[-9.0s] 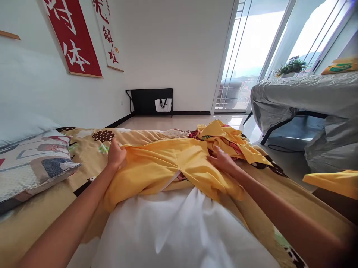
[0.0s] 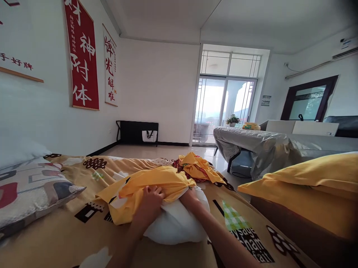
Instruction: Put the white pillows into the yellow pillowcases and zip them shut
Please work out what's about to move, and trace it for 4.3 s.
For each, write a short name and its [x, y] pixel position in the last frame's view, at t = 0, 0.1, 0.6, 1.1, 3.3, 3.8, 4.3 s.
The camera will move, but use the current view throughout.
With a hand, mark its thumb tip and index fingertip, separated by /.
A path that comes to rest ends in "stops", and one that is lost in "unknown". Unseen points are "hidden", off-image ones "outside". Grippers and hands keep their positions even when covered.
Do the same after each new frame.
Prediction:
white pillow: [176, 218] [179, 215] [182, 200] [191, 195] hidden [203, 211] [224, 253]
yellow pillowcase with carrot print: [144, 188] [143, 186] [138, 186] [145, 189] hidden [194, 176] [188, 209]
left hand: [158, 203]/[164, 199] [158, 195]/[163, 195] [148, 197]/[154, 192] [165, 204]/[172, 198] unknown
right hand: [179, 188]/[173, 185] [183, 191]/[177, 189] [151, 221]/[153, 198] [163, 203]/[160, 200] unknown

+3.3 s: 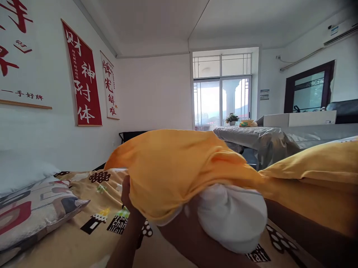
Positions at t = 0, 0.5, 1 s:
white pillow: hidden [189, 212] [195, 246]
yellow pillowcase with carrot print: hidden [177, 181] [172, 211]

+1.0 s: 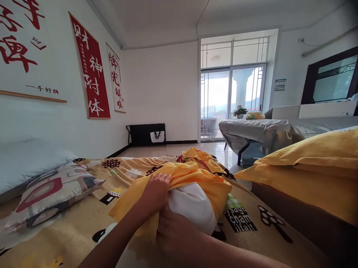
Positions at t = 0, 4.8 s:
white pillow: [190, 206] [161, 164]
yellow pillowcase with carrot print: [173, 185] [160, 180]
left hand: [166, 189]/[170, 185] [104, 166]/[107, 165]
right hand: [158, 242]/[158, 239] [215, 148]/[213, 146]

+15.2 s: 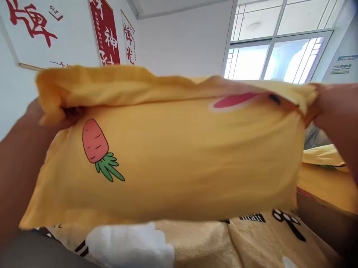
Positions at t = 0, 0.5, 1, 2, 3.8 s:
white pillow: hidden hidden [174, 164] hidden [161, 170]
yellow pillowcase with carrot print: hidden hidden [173, 200] [183, 171] [160, 183]

